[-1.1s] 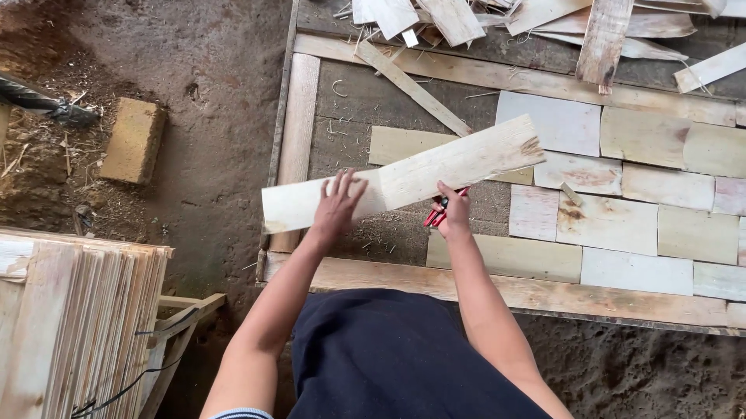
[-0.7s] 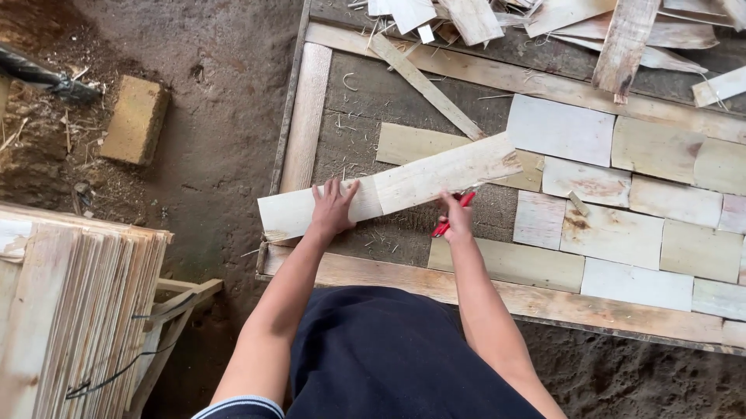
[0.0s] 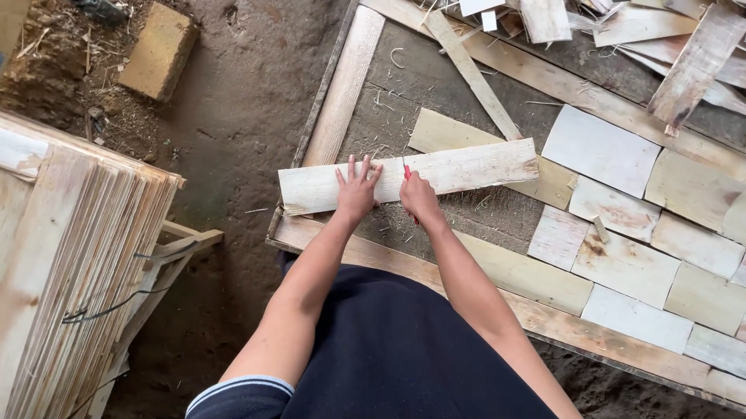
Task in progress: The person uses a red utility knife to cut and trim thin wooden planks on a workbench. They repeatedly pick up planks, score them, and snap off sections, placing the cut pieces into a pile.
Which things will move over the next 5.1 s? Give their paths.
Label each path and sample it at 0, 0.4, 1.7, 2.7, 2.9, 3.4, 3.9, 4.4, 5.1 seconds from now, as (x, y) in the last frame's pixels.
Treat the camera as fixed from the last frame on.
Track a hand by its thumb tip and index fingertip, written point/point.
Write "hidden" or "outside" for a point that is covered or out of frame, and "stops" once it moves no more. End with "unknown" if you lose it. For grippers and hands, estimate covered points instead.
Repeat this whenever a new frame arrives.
red utility knife: (408, 175) (403, 173) (408, 206) (471, 216) (499, 219) (514, 243) (496, 232) (472, 241) (447, 241)
long pale wooden plank with a rough end: (425, 173) (426, 173) (424, 175) (495, 171) (542, 181) (569, 203) (499, 175) (400, 182) (427, 154)
short pale wooden plank piece: hidden hidden hidden (359, 182) (360, 174) (402, 121) (520, 77) stops
left hand: (378, 205)/(381, 168) (379, 206)/(382, 167) (379, 204)/(380, 166) (394, 226)/(419, 166) (397, 216)/(415, 158) (444, 175)/(481, 117) (546, 112)/(532, 102) (349, 142)/(336, 133) (409, 203)/(399, 186)
right hand: (404, 181)/(409, 185) (400, 181)/(405, 185) (408, 217)/(410, 222) (469, 195)/(472, 196) (503, 199)/(505, 202) (517, 225)/(523, 228) (484, 222)/(488, 219) (460, 226)/(466, 221) (430, 229)/(438, 230)

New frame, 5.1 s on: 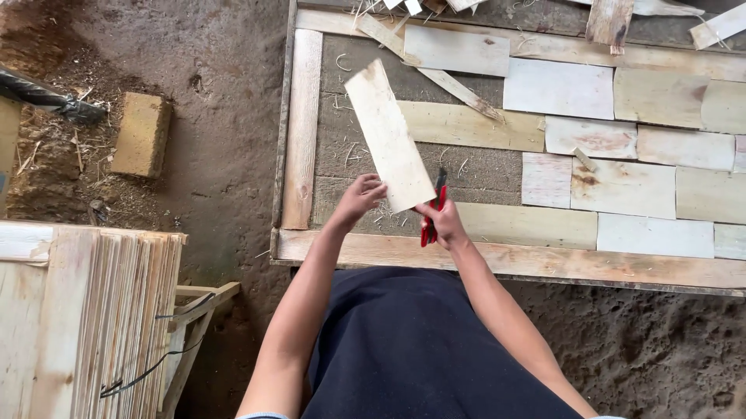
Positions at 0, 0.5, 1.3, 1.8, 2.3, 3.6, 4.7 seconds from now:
red utility knife: (434, 209) (458, 199) (456, 219) stops
long pale wooden plank with a rough end: (389, 136) (402, 159) (382, 205) (377, 213) stops
left hand: (387, 186)/(376, 176) (353, 181)/(360, 172) (324, 211)/(317, 203) (319, 220)/(310, 204) (316, 221)/(312, 204) (312, 219)/(311, 210) (317, 214)/(312, 213)
right hand: (414, 204)/(422, 202) (443, 183)/(447, 180) (442, 210)/(449, 207) (441, 219)/(443, 214) stops

